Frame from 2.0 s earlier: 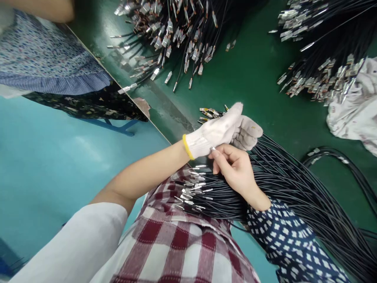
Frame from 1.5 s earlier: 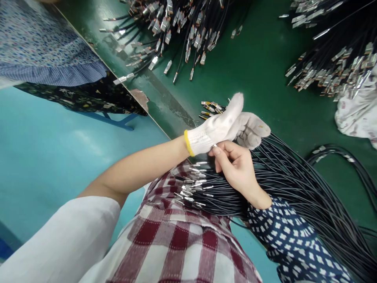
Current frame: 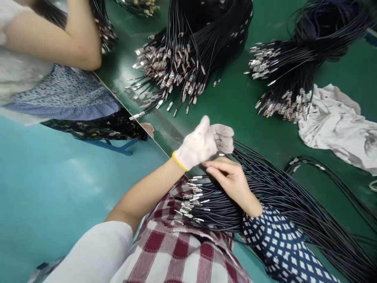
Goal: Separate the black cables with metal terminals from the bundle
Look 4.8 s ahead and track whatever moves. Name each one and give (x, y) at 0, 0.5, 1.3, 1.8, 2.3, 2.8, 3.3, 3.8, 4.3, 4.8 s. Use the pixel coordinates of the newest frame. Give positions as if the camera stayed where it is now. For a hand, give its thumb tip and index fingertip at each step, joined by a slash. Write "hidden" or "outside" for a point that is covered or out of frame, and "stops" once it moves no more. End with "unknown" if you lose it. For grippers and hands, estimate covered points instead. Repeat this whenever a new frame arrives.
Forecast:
black cable with metal terminal: hidden (221, 155) (223, 161) (227, 166) (220, 162) (213, 161) (212, 163) (213, 159) stops
left hand: (204, 114)/(227, 132) (199, 154)/(202, 153) (212, 158)/(213, 149) (218, 160)/(213, 170) (210, 154)/(211, 164) (210, 155)/(205, 168) (211, 157)/(205, 169) (237, 116)/(246, 137) (230, 114)/(244, 134) (235, 116)/(245, 136)
right hand: (207, 169)/(203, 168) (224, 155)/(224, 155) (231, 161)/(227, 162) (227, 168)/(231, 156) (224, 162)/(224, 172) (214, 161)/(214, 170) (212, 163)/(213, 172) (214, 162)/(211, 172) (212, 156)/(211, 168) (212, 156)/(210, 168)

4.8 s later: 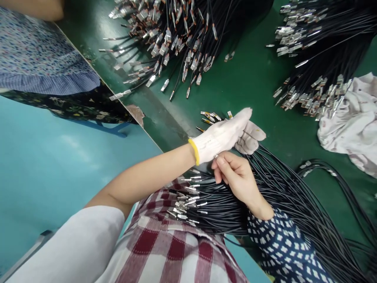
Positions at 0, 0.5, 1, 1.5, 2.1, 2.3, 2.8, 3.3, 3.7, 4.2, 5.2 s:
black cable with metal terminal: (216, 157) (217, 157) (216, 158) (216, 161) (233, 151) (237, 151) (238, 152) (237, 150) (220, 161) hidden hidden
left hand: (252, 107)/(262, 135) (250, 108)/(262, 134) (253, 110)/(261, 135) (257, 115)/(260, 138) (255, 139)/(259, 147) (253, 143)/(259, 149) (253, 143)/(260, 152) (252, 147)/(257, 150) (215, 163)/(224, 156) (214, 197)/(222, 192) (193, 164)/(200, 158)
right hand: (217, 157)/(212, 170) (217, 157)/(214, 171) (217, 158)/(215, 171) (217, 159)/(213, 171) (236, 152)/(226, 163) (238, 153)/(228, 163) (241, 148)/(231, 163) (240, 148)/(230, 162) (224, 172)/(216, 165) (239, 162)/(239, 165) (203, 171)/(204, 185)

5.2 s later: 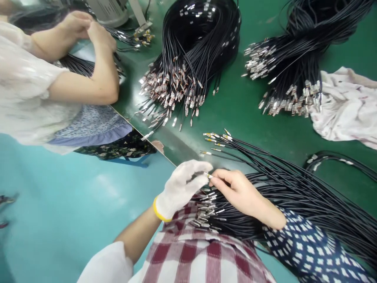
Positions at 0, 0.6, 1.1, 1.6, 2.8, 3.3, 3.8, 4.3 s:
black cable with metal terminal: (210, 177) (212, 177) (213, 175) (214, 177) (214, 176) (215, 174) (219, 184) hidden
black cable with metal terminal: (211, 154) (211, 154) (211, 154) (211, 154) (211, 154) (211, 154) (214, 154) (216, 164)
left hand: (203, 174)/(208, 169) (207, 170)/(204, 181) (214, 169)/(207, 179) (216, 169)/(206, 180) (215, 167)/(207, 181) (216, 171)/(207, 182) (213, 183)/(216, 181) (200, 159)/(203, 165)
right hand: (212, 178)/(216, 191) (212, 177)/(213, 188) (213, 176)/(214, 186) (213, 177)/(216, 188) (213, 176)/(216, 188) (213, 175)/(215, 187) (221, 167)/(223, 166) (227, 166)/(229, 169)

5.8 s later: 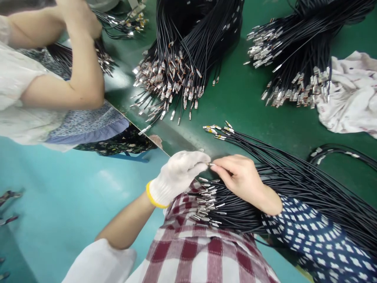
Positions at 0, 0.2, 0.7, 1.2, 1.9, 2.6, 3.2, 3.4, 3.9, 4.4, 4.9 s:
black cable with metal terminal: (211, 164) (211, 167) (210, 163) (206, 160) (208, 159) (208, 155) (209, 155) (210, 154) (210, 154) (214, 158) (216, 159)
left hand: (205, 163)/(208, 162) (205, 164)/(208, 165) (200, 159)/(203, 167) (201, 158)/(201, 168) (208, 150)/(215, 146) (221, 155)/(219, 159) (217, 148)/(220, 157) (216, 146)/(216, 157) (217, 146)/(218, 156) (211, 151)/(216, 150) (217, 154)/(220, 153)
right hand: (212, 166)/(213, 171) (211, 168)/(214, 170) (211, 165)/(211, 169) (208, 162)/(211, 172) (208, 162)/(210, 172) (209, 158)/(211, 169) (212, 157)/(212, 167) (213, 156)/(212, 166) (213, 158)/(207, 163) (213, 159)/(212, 162) (213, 160)/(214, 165)

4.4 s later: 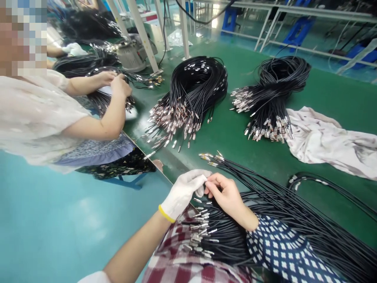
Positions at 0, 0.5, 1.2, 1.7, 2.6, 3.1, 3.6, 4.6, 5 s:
black cable with metal terminal: (206, 180) (208, 181) (208, 176) (216, 197) hidden hidden hidden hidden hidden
left hand: (204, 174)/(209, 174) (209, 177)/(212, 177) (200, 167)/(209, 174) (209, 205)/(207, 210) (200, 177)/(201, 180) (204, 174)/(206, 183) (205, 173)/(207, 182) (212, 169)/(224, 173) (216, 172)/(227, 179)
right hand: (206, 182)/(205, 185) (206, 183)/(207, 187) (206, 182)/(206, 186) (225, 169)/(226, 170) (225, 169)/(226, 169) (223, 179)/(222, 181) (212, 182)/(214, 188) (210, 176)/(211, 186) (211, 176)/(212, 187)

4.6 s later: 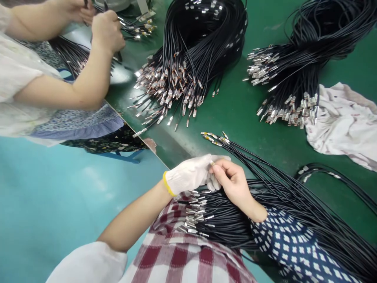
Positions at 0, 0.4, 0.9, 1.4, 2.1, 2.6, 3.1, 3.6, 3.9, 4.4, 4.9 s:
left hand: (216, 156)/(229, 161) (220, 160)/(231, 168) (215, 157)/(228, 161) (220, 161)/(225, 170) (215, 158)/(227, 161) (215, 159)/(227, 163) (215, 157)/(228, 162) (216, 126)/(230, 134) (226, 119)/(247, 145) (229, 124)/(249, 148) (232, 128)/(250, 146)

